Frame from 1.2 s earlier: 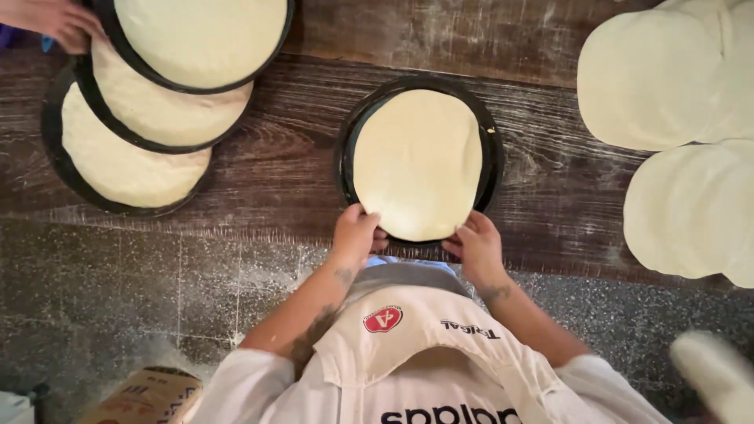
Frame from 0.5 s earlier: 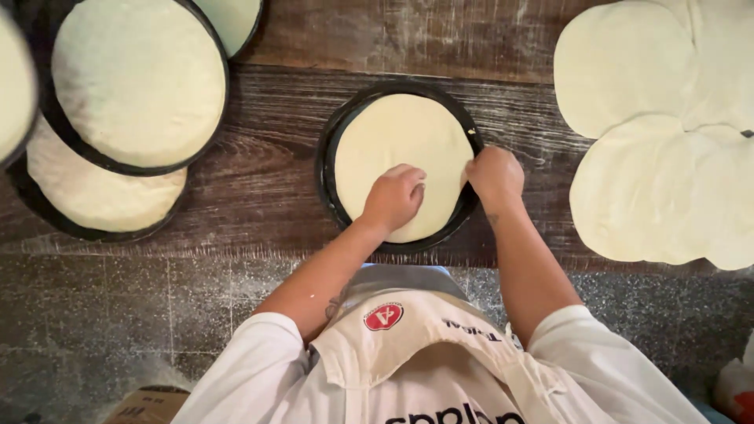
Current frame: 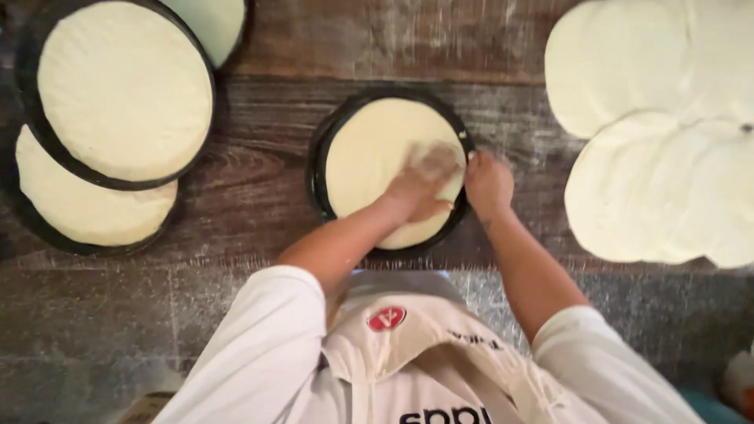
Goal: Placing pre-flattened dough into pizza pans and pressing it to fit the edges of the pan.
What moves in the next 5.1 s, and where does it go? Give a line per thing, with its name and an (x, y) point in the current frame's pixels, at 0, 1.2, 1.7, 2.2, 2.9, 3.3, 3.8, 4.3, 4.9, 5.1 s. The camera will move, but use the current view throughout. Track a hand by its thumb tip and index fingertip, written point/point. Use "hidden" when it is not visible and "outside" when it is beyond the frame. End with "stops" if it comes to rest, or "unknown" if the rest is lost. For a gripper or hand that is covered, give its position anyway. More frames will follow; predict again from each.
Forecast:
round black pizza pan: (392, 172) (347, 168) (343, 159) (357, 197) (353, 190) (355, 183) (348, 186) (355, 192) (348, 189) (347, 195)
flat round dough sheet: (394, 172) (349, 166) (345, 158) (358, 195) (354, 190) (353, 184) (345, 186) (357, 191) (350, 189) (341, 197)
left hand: (446, 197)/(446, 159) (374, 209)/(340, 178) (410, 160)/(382, 120) (392, 172)/(357, 142) (367, 163)/(320, 142) (352, 174)/(304, 157) (417, 231)/(417, 210) (298, 243)/(287, 233) (295, 251)/(284, 235) (290, 253)/(288, 238)
right hand: (473, 166)/(479, 163) (425, 210)/(434, 214) (422, 185)/(430, 197) (419, 250)/(427, 263) (413, 147)/(431, 153) (417, 142)/(434, 148) (414, 147)/(423, 143) (289, 207)/(282, 192) (315, 182)/(313, 139) (302, 202)/(305, 157)

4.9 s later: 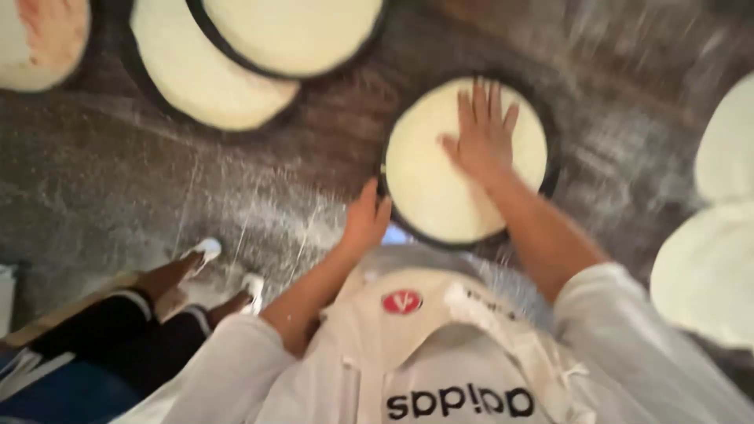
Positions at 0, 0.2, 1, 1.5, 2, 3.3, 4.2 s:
round black pizza pan: (469, 160) (468, 166) (534, 58) outside stops
flat round dough sheet: (467, 160) (465, 166) (530, 56) outside stops
greased round black pizza pan: hidden hidden hidden outside (599, 176) (528, 192) (528, 192)
flat round dough sheet: hidden hidden hidden hidden hidden outside (503, 274)
left hand: (387, 200)/(377, 180) (384, 201)/(382, 185) (453, 94)/(434, 80) (454, 106)/(449, 109) (468, 124)/(471, 126) outside (419, 217)/(477, 231)
right hand: (443, 140)/(463, 95) (431, 156)/(456, 111) (576, 135)/(572, 138) outside (572, 257)/(562, 255) (753, 325)/outside (511, 280)/(516, 254)

